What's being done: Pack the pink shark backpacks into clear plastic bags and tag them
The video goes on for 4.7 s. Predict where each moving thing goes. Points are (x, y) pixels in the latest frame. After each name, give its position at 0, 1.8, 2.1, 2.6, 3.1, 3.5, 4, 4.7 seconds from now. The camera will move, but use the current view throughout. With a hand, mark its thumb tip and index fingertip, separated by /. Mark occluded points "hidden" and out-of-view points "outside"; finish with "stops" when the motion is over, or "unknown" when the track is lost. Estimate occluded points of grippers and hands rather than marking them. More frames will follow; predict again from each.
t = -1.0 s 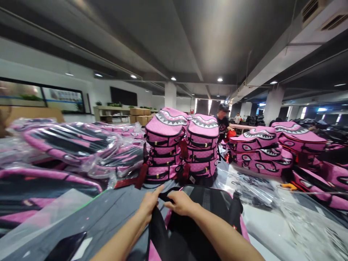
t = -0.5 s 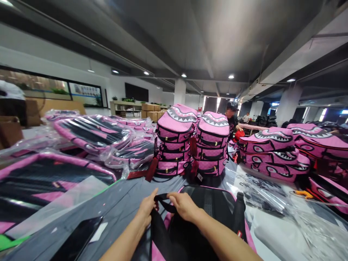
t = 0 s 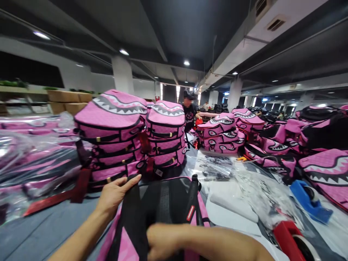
pink shark backpack: (158, 221) (165, 215) (159, 215) outside (149, 255) (149, 256) outside outside
left hand: (141, 176)/(136, 183) (140, 218)/(143, 204) (151, 190)/(147, 184) (143, 219)/(146, 218) (161, 215)/(155, 199) (154, 213)/(151, 202) outside (151, 258)/(159, 240)
right hand: (137, 260)/(141, 254) (170, 186)/(172, 175) (169, 192)/(170, 180) (171, 213)/(171, 204) (161, 197)/(167, 190) (163, 233)/(166, 215) (162, 229)/(163, 212) outside

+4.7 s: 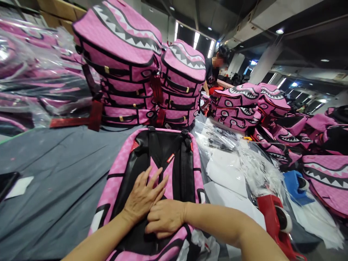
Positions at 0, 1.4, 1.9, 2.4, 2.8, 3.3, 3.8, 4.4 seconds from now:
pink shark backpack: (155, 192) (161, 179) (154, 183) (157, 171) (162, 165) (161, 164) stops
left hand: (160, 189)/(167, 179) (174, 173)/(177, 160) (174, 172)/(176, 160) (167, 172)/(170, 167) (167, 172)/(171, 161) (165, 172)/(171, 162) unknown
right hand: (148, 246)/(148, 236) (187, 152)/(184, 148) (139, 148)/(137, 145) (144, 150)/(145, 144) (203, 147)/(205, 147) (206, 145)/(207, 145) (208, 144)/(209, 144) (208, 143)/(210, 143)

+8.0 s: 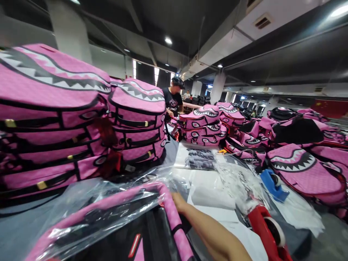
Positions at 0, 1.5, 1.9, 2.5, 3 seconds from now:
pink shark backpack: (120, 233) outside outside stops
large clear plastic bag: (111, 214) outside outside stops
right hand: (159, 204)/(165, 206) outside outside outside outside

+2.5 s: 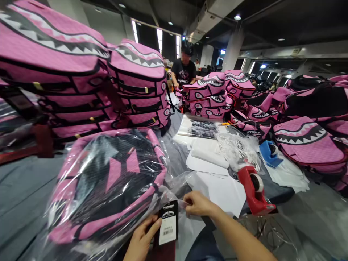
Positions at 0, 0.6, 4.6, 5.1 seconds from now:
large clear plastic bag: (109, 192) (109, 192) (121, 220) (117, 208)
small translucent plastic sleeve: (186, 221) (178, 228) hidden hidden
left hand: (162, 218)/(160, 218) (164, 225)/(162, 226) unknown
right hand: (188, 211)/(186, 208) (183, 218)/(187, 228) (203, 195)/(204, 190) (203, 185)/(203, 193)

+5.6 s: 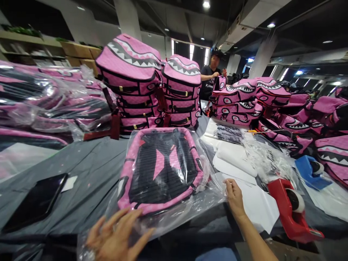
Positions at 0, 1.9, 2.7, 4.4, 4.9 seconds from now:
large clear plastic bag: (160, 185) (165, 180) (162, 180) (165, 177) (165, 178)
left hand: (150, 226)/(146, 213) (161, 202)/(153, 213) (160, 201)/(152, 214) (133, 206)/(132, 211) (132, 207)/(133, 209)

